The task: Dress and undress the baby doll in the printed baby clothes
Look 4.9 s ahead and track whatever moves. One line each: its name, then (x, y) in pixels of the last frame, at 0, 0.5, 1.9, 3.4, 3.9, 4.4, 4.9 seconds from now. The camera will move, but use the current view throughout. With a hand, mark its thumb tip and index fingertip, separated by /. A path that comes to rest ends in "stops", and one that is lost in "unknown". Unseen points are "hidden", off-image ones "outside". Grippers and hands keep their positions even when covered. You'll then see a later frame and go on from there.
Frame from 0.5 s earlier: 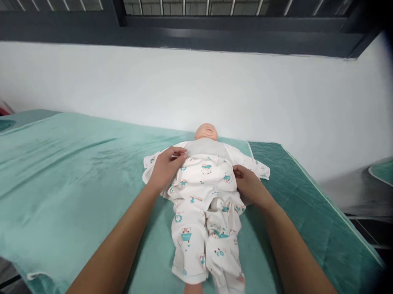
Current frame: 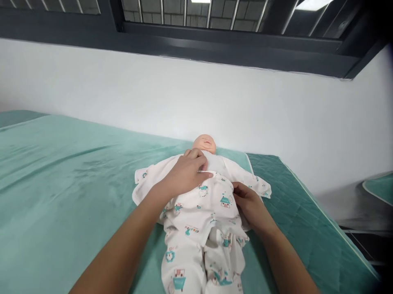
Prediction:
white printed baby pants: (204, 222) (201, 220) (201, 227) (200, 225) (207, 229) stops
left hand: (212, 175)/(205, 174) (193, 163)/(187, 169) (175, 191)/(180, 183) (182, 176)/(188, 169) (182, 176)/(192, 172) (182, 178)/(190, 172) (185, 193)/(192, 178)

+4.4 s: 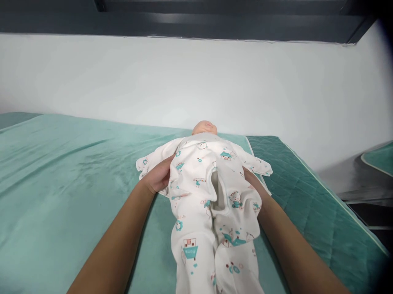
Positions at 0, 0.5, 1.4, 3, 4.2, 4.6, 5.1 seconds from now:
white printed baby pants: (210, 204) (211, 206) (207, 203) (206, 205) (203, 198) stops
left hand: (184, 161)/(191, 156) (188, 174)/(193, 161) (191, 165)/(192, 160) (187, 163)/(187, 154) (200, 153)/(195, 154) (196, 140)/(195, 142) (195, 136)/(191, 139)
right hand: (227, 170)/(226, 168) (226, 168)/(219, 160) (223, 170)/(220, 160) (227, 165)/(227, 162) (212, 154)/(217, 156) (216, 149)/(221, 157) (213, 137)/(215, 144)

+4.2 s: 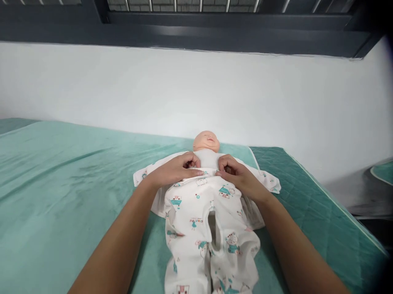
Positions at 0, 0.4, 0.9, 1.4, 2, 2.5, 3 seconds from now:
left hand: (204, 171)/(199, 171) (200, 156)/(198, 157) (198, 150)/(193, 153) (190, 156)/(195, 156) (180, 171)/(183, 168) (182, 183)/(187, 176) (187, 182)/(191, 175)
right hand: (217, 172)/(222, 173) (221, 166)/(226, 174) (217, 150)/(219, 158) (223, 157)/(218, 156) (237, 178)/(232, 177) (233, 179)/(228, 185) (232, 175)/(224, 175)

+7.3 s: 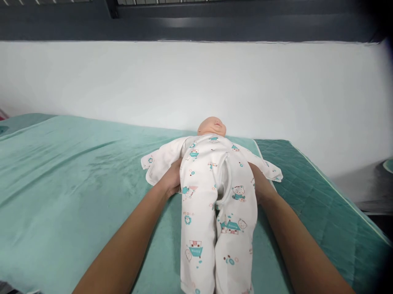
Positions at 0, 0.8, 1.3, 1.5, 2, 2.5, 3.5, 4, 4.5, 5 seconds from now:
white printed baby pants: (216, 206) (214, 207) (215, 205) (214, 204) (212, 203) (210, 201) stops
right hand: (230, 171)/(225, 164) (230, 169)/(225, 161) (231, 166)/(227, 159) (233, 162)/(228, 158) (237, 164)/(235, 156) (236, 149)/(235, 148) (220, 150)/(222, 154) (218, 142)/(223, 147) (221, 145)/(224, 151) (221, 148)/(222, 148)

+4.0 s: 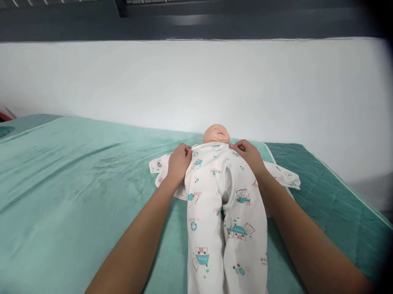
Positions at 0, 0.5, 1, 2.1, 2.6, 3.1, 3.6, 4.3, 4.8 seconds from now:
right hand: (230, 145)/(235, 150) (234, 148)/(237, 155) (236, 151)/(237, 152) (235, 165)/(241, 175) (239, 161)/(236, 166) (238, 167)/(236, 167) (241, 151)/(236, 154) (238, 148)/(236, 150) (237, 147)/(241, 152)

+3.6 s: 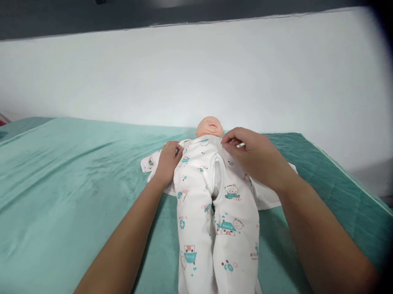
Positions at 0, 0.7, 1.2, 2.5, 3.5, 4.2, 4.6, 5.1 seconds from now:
white printed baby pants: (214, 203) (215, 203) (216, 204) (215, 202) (214, 201) (214, 201) (215, 201) (214, 214)
left hand: (182, 150)/(182, 153) (182, 150)/(182, 153) (182, 148)/(182, 150) (197, 139)/(195, 142) (190, 140)/(185, 144) (194, 139)/(191, 143) (192, 138)/(192, 140) (167, 169)/(170, 165)
right hand: (229, 145)/(225, 148) (230, 142)/(228, 143) (229, 141)/(234, 145) (227, 142)/(228, 146) (226, 139)/(229, 145) (227, 139)/(227, 143) (228, 139)/(227, 143) (249, 186)/(241, 175)

